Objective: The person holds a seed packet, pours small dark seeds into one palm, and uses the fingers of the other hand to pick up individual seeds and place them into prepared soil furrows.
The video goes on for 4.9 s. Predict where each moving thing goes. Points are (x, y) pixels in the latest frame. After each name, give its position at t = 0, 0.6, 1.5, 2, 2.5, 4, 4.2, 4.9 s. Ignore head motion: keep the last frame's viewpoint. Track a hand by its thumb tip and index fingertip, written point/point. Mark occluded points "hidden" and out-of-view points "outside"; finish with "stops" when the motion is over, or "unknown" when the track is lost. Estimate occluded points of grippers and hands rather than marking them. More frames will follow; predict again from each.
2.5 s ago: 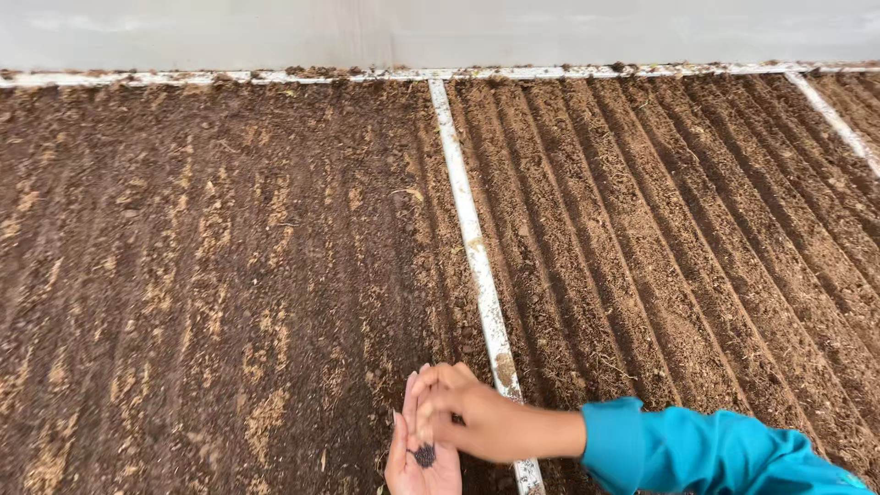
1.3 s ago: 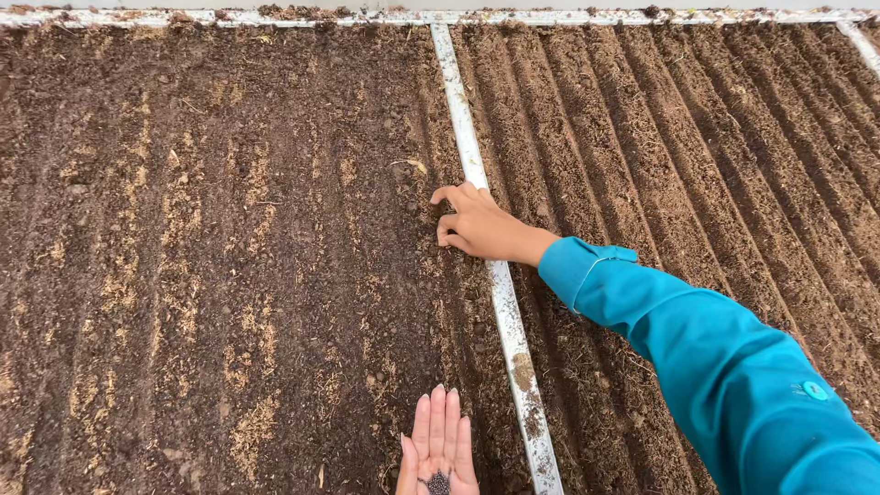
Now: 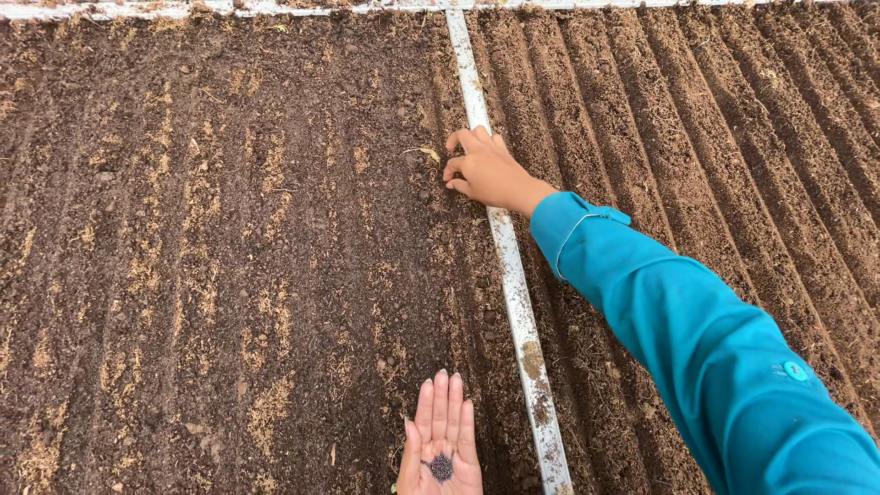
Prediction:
pile of small dark seeds: (441, 466) (449, 485) (448, 473) (451, 474) (456, 470) hidden hidden hidden
left hand: (408, 426)/(431, 385) (418, 433)/(437, 385) (423, 427)/(447, 377) (432, 428)/(453, 381) (429, 422)/(451, 375) (441, 419)/(474, 386) stops
right hand: (448, 184)/(451, 182) outside/(435, 476) (451, 478)/(452, 460) (459, 484)/(461, 461) (458, 483)/(460, 464) (445, 168)/(449, 177) (442, 165)/(452, 169) (442, 143)/(444, 148)

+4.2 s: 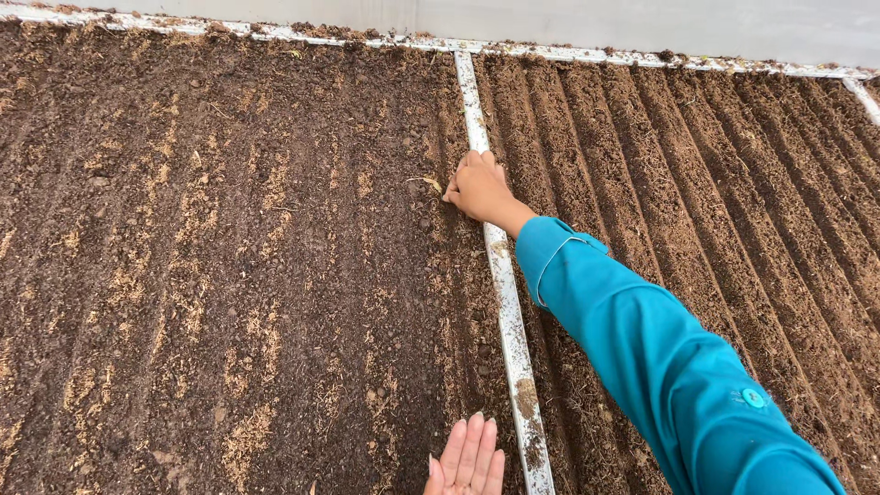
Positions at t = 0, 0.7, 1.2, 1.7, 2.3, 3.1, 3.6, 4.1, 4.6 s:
left hand: (429, 460)/(466, 425) (424, 460)/(459, 426) (416, 463)/(450, 426) (423, 457)/(458, 422) (407, 472)/(437, 424) (410, 487)/(440, 432) (405, 482)/(430, 424) (404, 482)/(428, 425) (409, 490)/(436, 438)
right hand: (445, 196)/(453, 201) (445, 175)/(447, 180) (445, 163)/(446, 168) (448, 162)/(448, 166) (441, 482)/(457, 463) outside outside outside outside

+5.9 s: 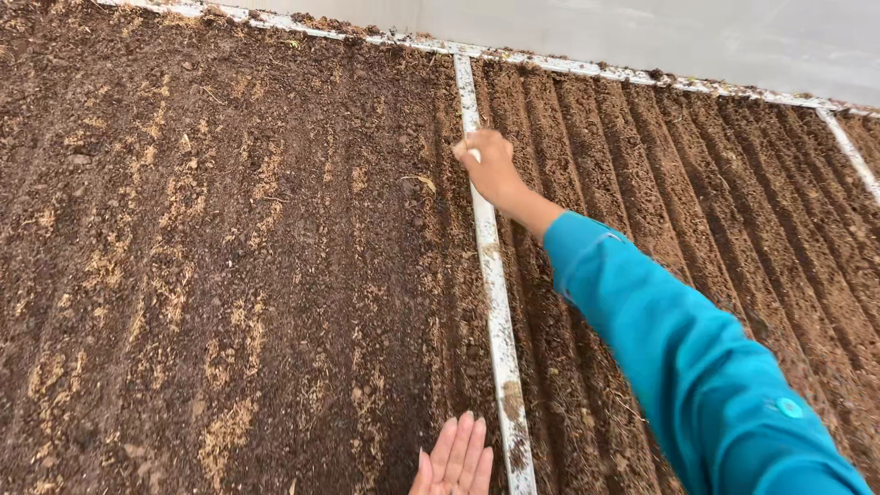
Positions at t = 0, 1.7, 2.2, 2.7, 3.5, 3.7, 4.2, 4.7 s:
right hand: (456, 151)/(458, 164) (434, 128)/(439, 131) (435, 118)/(438, 118) (432, 113)/(437, 109) outside outside outside outside

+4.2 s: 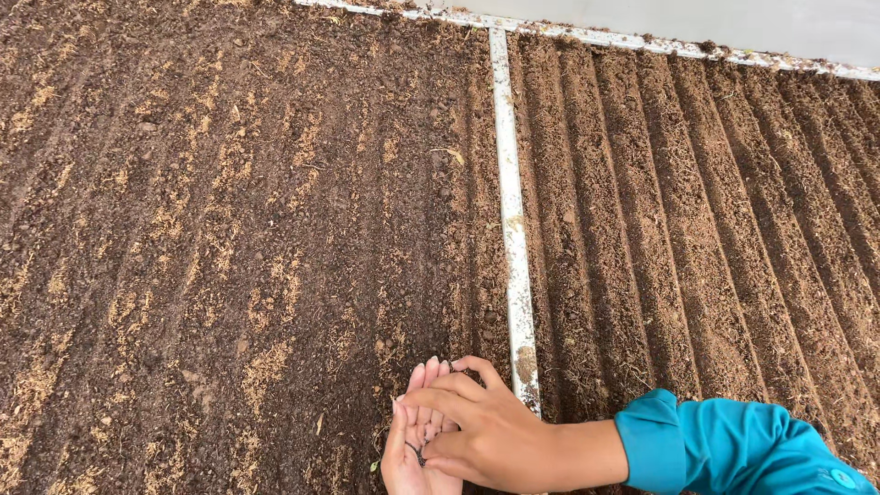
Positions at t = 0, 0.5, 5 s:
right hand: (422, 459)/(436, 459) (420, 448)/(439, 450) (471, 63)/(472, 73)

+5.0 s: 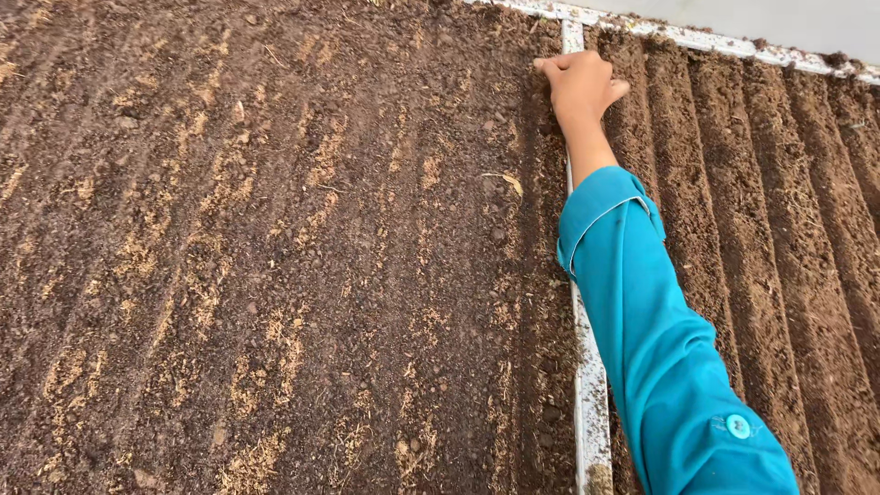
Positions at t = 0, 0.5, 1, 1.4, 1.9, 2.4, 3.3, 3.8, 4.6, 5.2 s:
right hand: (546, 63)/(546, 76) (552, 85)/(555, 115) (533, 258)/(525, 248) outside outside outside outside outside outside outside

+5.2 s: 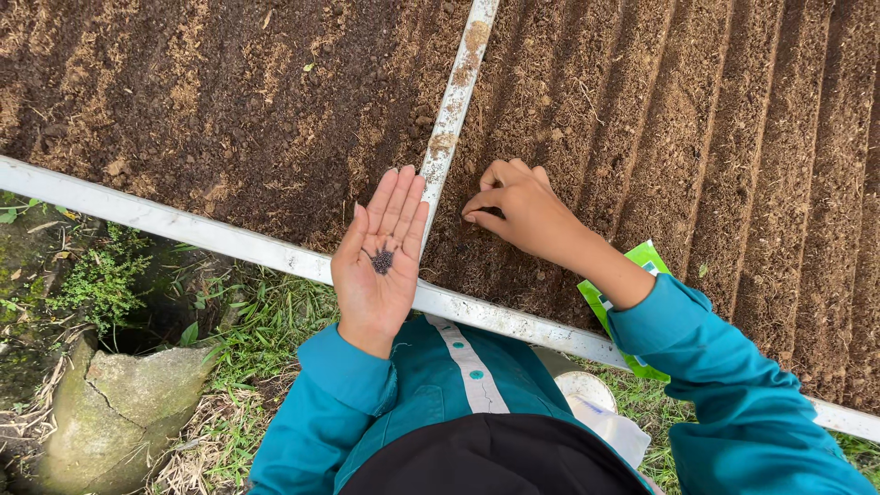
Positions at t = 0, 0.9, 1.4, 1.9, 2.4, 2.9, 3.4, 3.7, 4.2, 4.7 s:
pile of small dark seeds: (382, 261) (432, 267) (438, 257) (389, 236) (382, 229) (385, 224) (395, 225) (410, 226) (434, 226) (434, 237)
left hand: (360, 207)/(391, 174) (414, 205)/(450, 176) (427, 197)/(460, 173) (369, 186)/(395, 155) (359, 178)/(385, 147) (361, 172)/(389, 142) (374, 172)/(403, 140) (390, 170)/(422, 139) (411, 166)/(450, 134) (406, 171)/(445, 138)
right hand: (474, 217)/(472, 214) (440, 272)/(439, 259) (448, 255)/(454, 246) (476, 207)/(477, 207) (481, 187)/(485, 187) (486, 168)/(489, 166) (494, 142)/(496, 140) (503, 121)/(505, 119) (451, 219)/(447, 205) (438, 241)/(436, 225)

